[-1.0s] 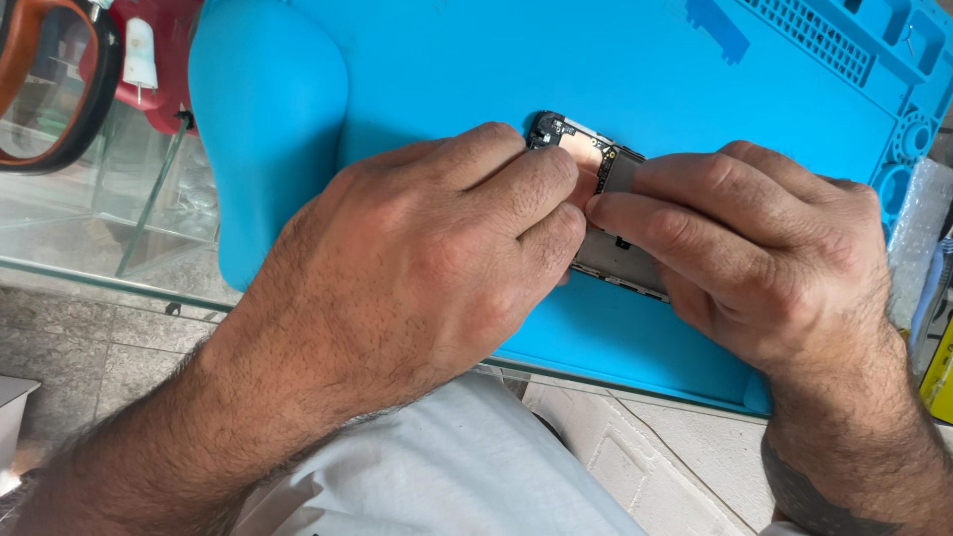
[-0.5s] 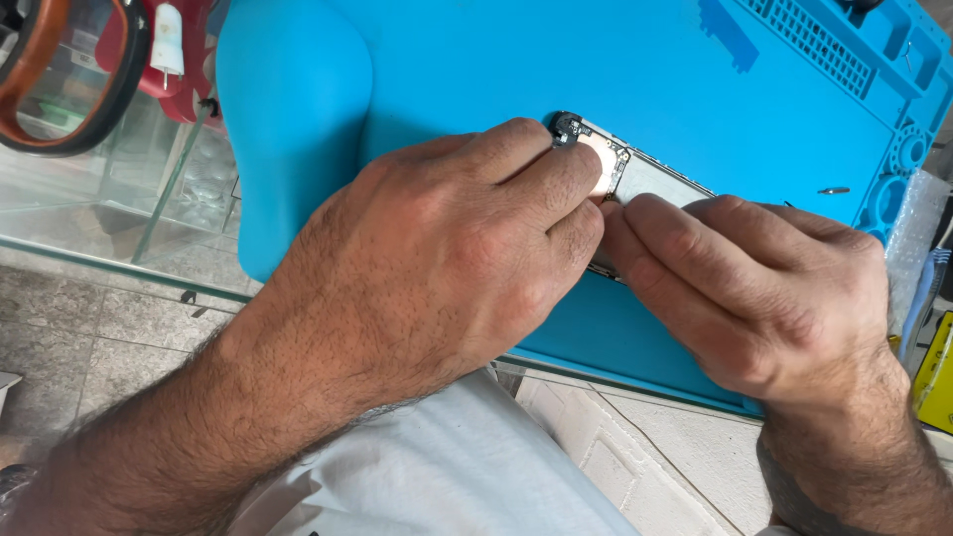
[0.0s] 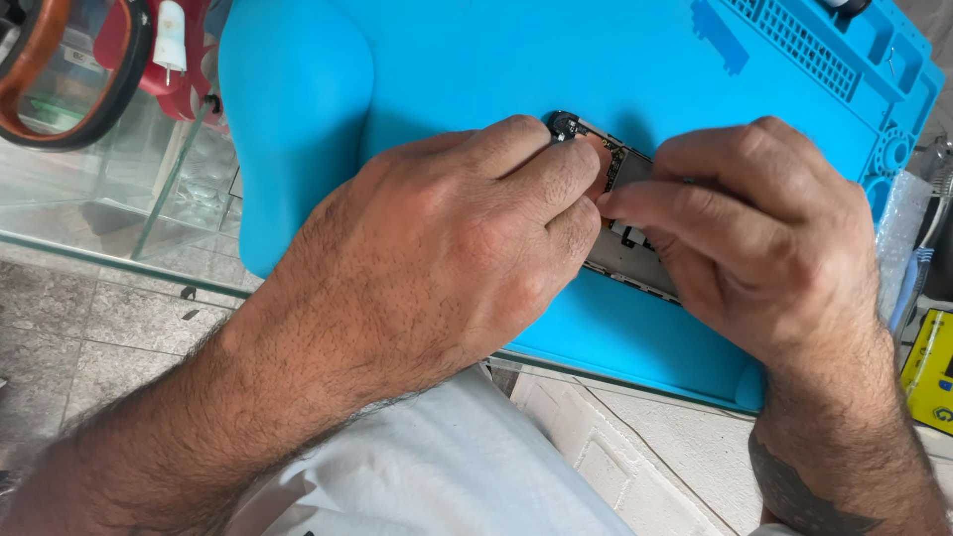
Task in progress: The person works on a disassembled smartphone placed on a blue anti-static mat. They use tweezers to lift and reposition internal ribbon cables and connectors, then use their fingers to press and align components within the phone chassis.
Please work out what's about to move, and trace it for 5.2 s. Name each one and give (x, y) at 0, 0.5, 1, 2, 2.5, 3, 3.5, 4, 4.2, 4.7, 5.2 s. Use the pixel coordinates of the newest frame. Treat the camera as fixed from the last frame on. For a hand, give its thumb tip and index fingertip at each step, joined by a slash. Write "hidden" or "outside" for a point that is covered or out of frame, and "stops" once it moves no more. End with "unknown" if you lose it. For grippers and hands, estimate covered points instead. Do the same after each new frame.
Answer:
grey ribbon flex cable: (631, 235) (631, 229) (630, 223) hidden hidden (629, 219) (640, 226) (646, 231) (646, 231) (647, 219) (642, 236)
left hand: (573, 193)/(553, 214) (582, 194)/(554, 218) (606, 255)/(592, 188) (612, 234)/(593, 191) (591, 283)/(590, 204) (591, 284)/(585, 206) (581, 290)/(584, 208) (591, 286)/(583, 207) (589, 285)/(587, 207) (585, 282)/(590, 194) (570, 282)/(574, 214)
right hand: (638, 203)/(609, 201) (668, 197)/(624, 207) (659, 235)/(644, 221) (650, 243)/(638, 213) (650, 235)/(631, 222) (676, 255)/(661, 235) (700, 257)/(673, 239) (654, 217)/(627, 203) (647, 221)/(623, 206) (662, 246)/(621, 224) (650, 232)/(629, 208)

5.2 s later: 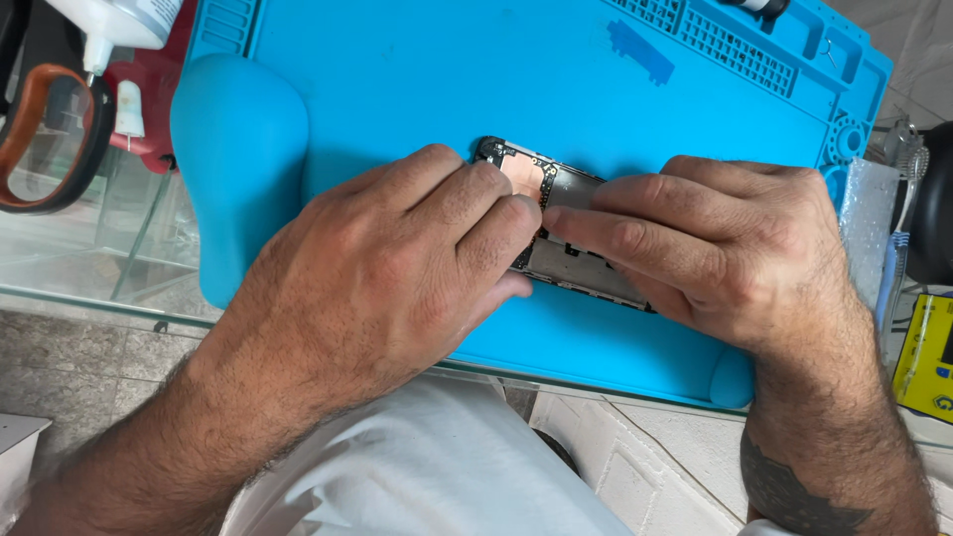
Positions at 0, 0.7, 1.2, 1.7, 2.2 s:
left hand: (519, 293)/(501, 230) (527, 274)/(509, 222) (521, 294)/(513, 211) (522, 288)/(518, 204) (536, 262)/(513, 222)
right hand: (582, 240)/(560, 219) (585, 248)/(555, 243) (572, 239)/(547, 229) (638, 206)/(582, 222) (581, 230)/(553, 213)

